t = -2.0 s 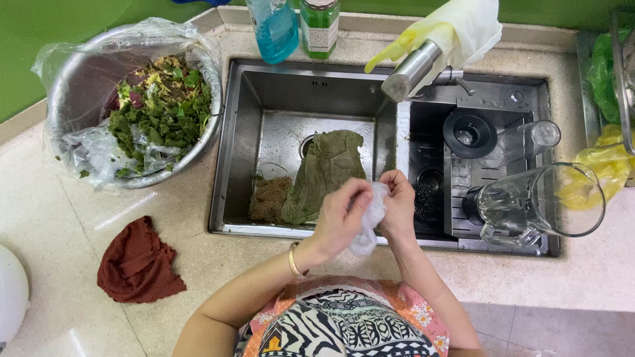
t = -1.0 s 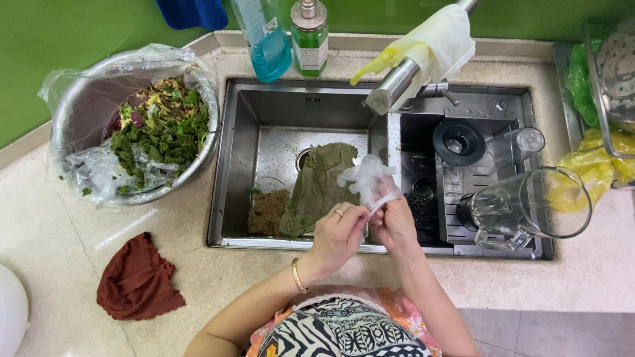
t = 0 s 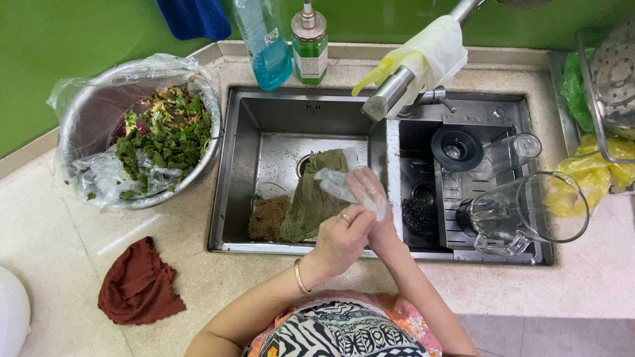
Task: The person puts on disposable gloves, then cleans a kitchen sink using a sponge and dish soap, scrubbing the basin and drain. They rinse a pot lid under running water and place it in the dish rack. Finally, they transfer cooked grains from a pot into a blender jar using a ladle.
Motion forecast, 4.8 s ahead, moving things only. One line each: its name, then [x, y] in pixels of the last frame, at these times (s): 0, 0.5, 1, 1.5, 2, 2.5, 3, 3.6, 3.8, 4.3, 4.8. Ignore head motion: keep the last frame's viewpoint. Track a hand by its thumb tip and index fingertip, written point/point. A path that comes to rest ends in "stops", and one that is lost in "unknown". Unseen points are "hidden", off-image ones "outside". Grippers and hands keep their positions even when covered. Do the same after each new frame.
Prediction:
left hand: [371, 222]/[369, 214] [366, 211]/[365, 208] [382, 235]/[383, 230] [394, 239]/[394, 233] [395, 223]/[389, 200] [396, 221]/[395, 219] [332, 159]/[338, 155] [351, 186]/[353, 176] [329, 174]/[346, 168] [328, 201]/[361, 173] [325, 162]/[346, 154]
right hand: [358, 193]/[356, 172] [405, 176]/[367, 158] [411, 170]/[386, 148] [419, 167]/[391, 143] [330, 186]/[353, 131] [333, 177]/[343, 144] [371, 195]/[380, 159] [382, 178]/[380, 161] [382, 176]/[379, 163] [356, 209]/[353, 184] [351, 199]/[356, 185]

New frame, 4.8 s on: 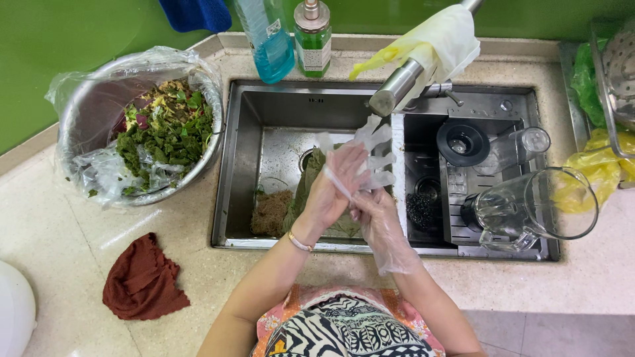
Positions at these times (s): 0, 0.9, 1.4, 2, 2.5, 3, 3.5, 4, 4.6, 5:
left hand: [329, 157]/[351, 149] [308, 114]/[349, 114] [377, 141]/[373, 102] [371, 164]/[377, 118] [383, 175]/[386, 127] [410, 247]/[406, 247] [377, 232]/[388, 204] [294, 152]/[292, 127] [322, 184]/[316, 145] [319, 164]/[316, 160]
right hand: [356, 194]/[360, 180] [324, 200]/[328, 196] [339, 199]/[359, 175] [333, 204]/[342, 186] [330, 222]/[331, 217] [465, 196]/[397, 125] [466, 72]/[475, 50] outside [321, 115]/[330, 112] [323, 143]/[328, 138]

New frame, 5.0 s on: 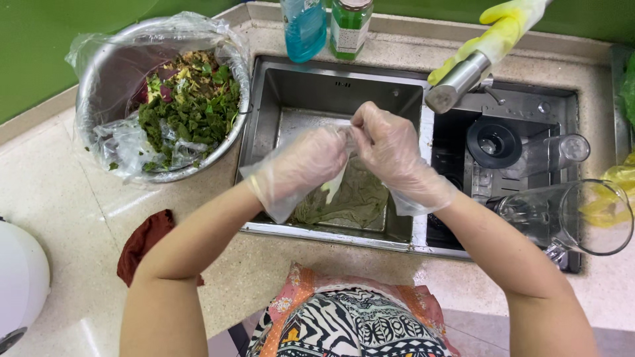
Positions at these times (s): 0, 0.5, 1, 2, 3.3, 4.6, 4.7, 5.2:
left hand: [343, 151]/[340, 146] [340, 152]/[349, 151] [344, 134]/[349, 135] [322, 89]/[327, 75] [373, 129]/[393, 101] [393, 149]/[399, 124] [391, 149]/[396, 126] [390, 147]/[387, 127]
right hand: [353, 129]/[360, 124] [344, 151]/[349, 153] [342, 160]/[343, 164] [327, 182]/[336, 187] [338, 181]/[335, 189] [353, 177]/[354, 177] [353, 178]/[355, 179] [467, 103]/[423, 104]

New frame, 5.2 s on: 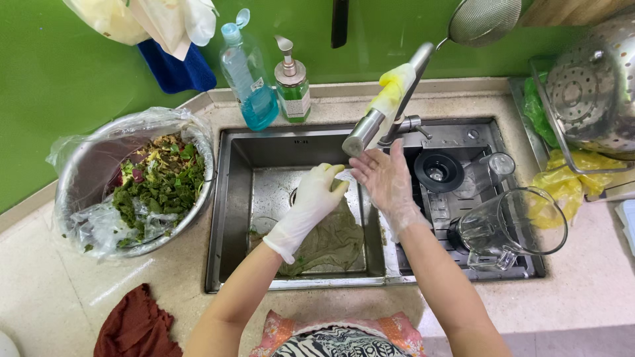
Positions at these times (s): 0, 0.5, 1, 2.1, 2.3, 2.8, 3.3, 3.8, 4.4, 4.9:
left hand: [347, 185]/[343, 168] [307, 164]/[308, 139] [302, 169]/[305, 172] [350, 200]/[344, 207] [343, 189]/[335, 199] [389, 235]/[374, 240] [294, 167]/[302, 165] [310, 168]/[310, 164] [380, 181]/[381, 186] [409, 232]/[392, 245]
right hand: [398, 139]/[365, 145] [469, 35]/[455, 40] [309, 185]/[309, 182] [326, 177]/[322, 170] [328, 163]/[320, 153] [362, 137]/[356, 128] [343, 140]/[306, 132] [379, 130]/[345, 117] [380, 106]/[359, 99] [373, 97]/[373, 93]

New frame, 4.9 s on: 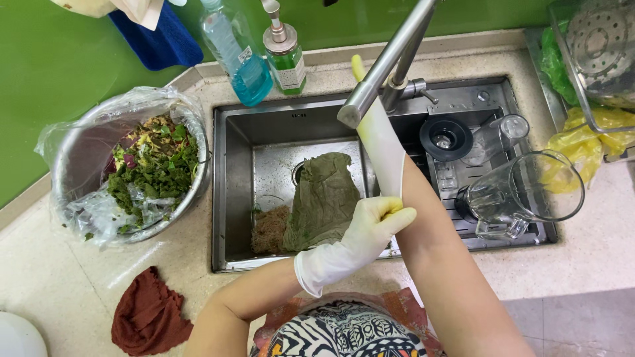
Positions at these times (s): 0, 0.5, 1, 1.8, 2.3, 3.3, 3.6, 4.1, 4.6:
olive green cloth: [321, 201] [321, 201] [321, 201] [307, 189] [277, 203] [261, 158] stops
brown mesh scrubbing net: [270, 229] [270, 229] [270, 229] [270, 229] [289, 228] [266, 232] [287, 237] [263, 230] [248, 213]
left hand: [410, 215]/[392, 228] [381, 181]/[372, 171] [395, 178]/[394, 180] [270, 231]/[257, 210] [284, 237]/[285, 219] [267, 254]/[275, 243] [266, 246]/[271, 234] [225, 243]/[231, 228] [237, 233]/[239, 213]
right hand: [370, 70]/[371, 66] [322, 144]/[325, 105] [338, 157]/[344, 123] [343, 233]/[342, 204] [359, 256]/[361, 250] [305, 200]/[310, 185] [290, 227]/[288, 226] [314, 178]/[314, 177] [279, 218]/[274, 200]

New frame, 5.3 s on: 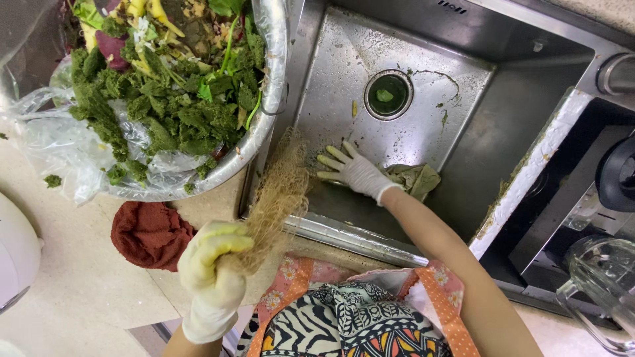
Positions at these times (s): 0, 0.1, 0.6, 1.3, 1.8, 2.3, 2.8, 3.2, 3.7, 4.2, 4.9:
brown mesh scrubbing net: [276, 198] [270, 214] [272, 206] [319, 162] stops
metal drain strainer basket: [388, 95] [388, 95] [388, 95] [390, 103] [398, 93] [103, 94] [88, 114] outside outside outside [358, 236]
left hand: [230, 253]/[241, 244] [219, 264]/[231, 254] [235, 249]/[249, 243] [312, 189]/[311, 175] [311, 188]/[307, 175] [334, 174]/[327, 169] [340, 172]/[335, 165] [340, 167]/[336, 151] [83, 158]/outside outside [330, 197]/[328, 156]
right hand: [348, 188]/[316, 170] [348, 165]/[327, 142] [377, 129]/[372, 107] [366, 128]/[386, 131] [409, 124]/[407, 115] [242, 52]/[231, 35] [170, 131]/[85, 14] [37, 72]/outside [51, 163]/outside outside [427, 128]/[411, 80]

